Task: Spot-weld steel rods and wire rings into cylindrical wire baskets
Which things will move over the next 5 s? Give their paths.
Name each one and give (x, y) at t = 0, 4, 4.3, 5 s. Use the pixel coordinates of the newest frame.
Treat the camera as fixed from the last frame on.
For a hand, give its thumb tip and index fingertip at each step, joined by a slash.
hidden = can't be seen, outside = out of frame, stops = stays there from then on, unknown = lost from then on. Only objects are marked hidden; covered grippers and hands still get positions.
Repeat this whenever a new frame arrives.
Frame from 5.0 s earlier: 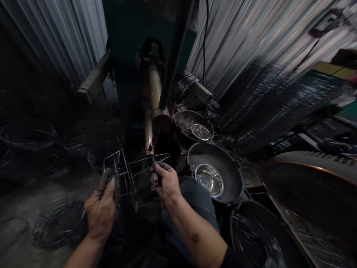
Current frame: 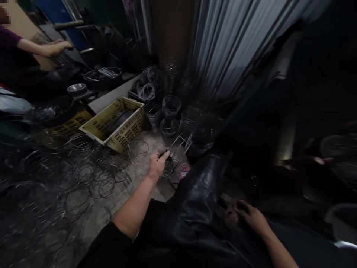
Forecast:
wire basket frame of rods and rings: (177, 150) hidden (280, 174) (285, 163)
large steel wire ring: hidden hidden outside (335, 172)

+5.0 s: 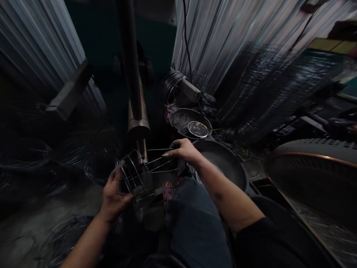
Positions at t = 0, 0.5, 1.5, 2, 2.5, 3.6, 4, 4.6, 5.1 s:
wire basket frame of rods and rings: (134, 176) (132, 172) (132, 167) (132, 167) hidden (129, 168) (130, 166) stops
large steel wire ring: (159, 159) (157, 155) (157, 151) (158, 151) (158, 153) (152, 155) (152, 153) (153, 149) (155, 153)
right hand: (164, 154)/(169, 151) (161, 150)/(167, 147) (161, 147)/(167, 144) (160, 146)/(166, 144) (162, 146)/(167, 145) (160, 153)/(166, 153) (161, 151)/(166, 152) (161, 146)/(166, 147) (161, 147)/(165, 145)

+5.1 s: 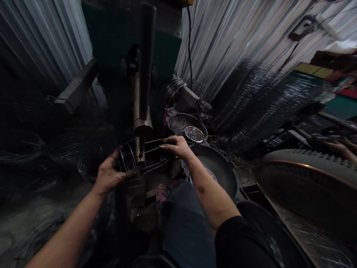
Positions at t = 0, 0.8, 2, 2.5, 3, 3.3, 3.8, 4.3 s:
wire basket frame of rods and rings: (130, 161) (124, 217) (132, 200) (131, 194) (136, 183) (134, 180) (132, 170) (133, 169)
large steel wire ring: (153, 151) (154, 184) (158, 177) (155, 169) (161, 164) (158, 161) (156, 151) (156, 150)
left hand: (135, 169)/(122, 148) (113, 247)/(105, 210) (131, 219)/(120, 191) (130, 212)/(118, 186) unknown
right hand: (160, 146)/(164, 145) (138, 246)/(139, 230) (162, 169)/(164, 165) (150, 163)/(153, 166) (156, 158)/(158, 163) (154, 154)/(156, 161) (151, 143)/(152, 151) (151, 144)/(152, 151)

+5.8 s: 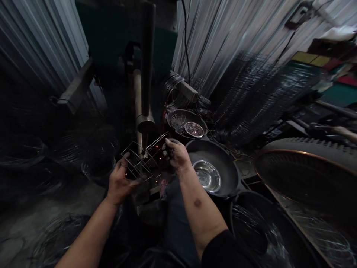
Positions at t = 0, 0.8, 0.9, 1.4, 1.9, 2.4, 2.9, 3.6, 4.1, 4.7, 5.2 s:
wire basket frame of rods and rings: (138, 163) (138, 165) (137, 165) (133, 161) (135, 160) (137, 160) (131, 181) (146, 245) (155, 253) (157, 228) (157, 225)
large steel wire ring: (158, 147) (159, 144) (157, 143) (153, 141) (153, 142) (154, 141) (155, 158) (151, 214) (152, 209) (151, 192) (151, 191)
left hand: (144, 175)/(130, 153) (145, 176)/(129, 157) (143, 175)/(128, 157) (141, 172)/(126, 153) (142, 171)/(126, 153) (143, 171)/(129, 154) (120, 188)/(112, 171) (147, 206)/(147, 193) (138, 178)/(140, 169) (135, 157)/(138, 155) (135, 156)/(138, 154)
right hand: (164, 140)/(166, 144) (155, 143)/(159, 146) (153, 142)/(157, 146) (149, 138)/(153, 141) (150, 137)/(154, 139) (150, 137)/(152, 140) (142, 169)/(145, 170) (157, 216)/(148, 202) (153, 168)/(149, 167) (153, 151)/(148, 153) (153, 151)/(146, 151)

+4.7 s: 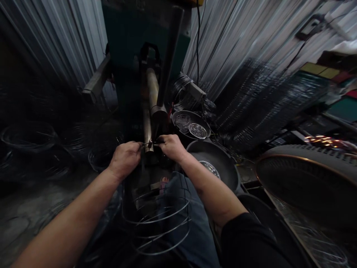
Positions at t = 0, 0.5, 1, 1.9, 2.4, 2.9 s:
wire basket frame of rods and rings: (159, 212) (159, 210) (159, 210) (160, 211) (160, 208) (150, 226)
large steel wire ring: (155, 181) (155, 180) (155, 180) (155, 179) (155, 177) (151, 189)
left hand: (143, 147)/(145, 146) (143, 146)/(145, 146) (143, 147)/(145, 146) (142, 146)/(144, 144) (141, 146)/(142, 151) (142, 169)/(143, 167)
right hand: (159, 144)/(154, 145) (160, 144)/(153, 143) (160, 143)/(153, 142) (159, 143)/(152, 142) (159, 145)/(157, 145) (163, 166)/(159, 163)

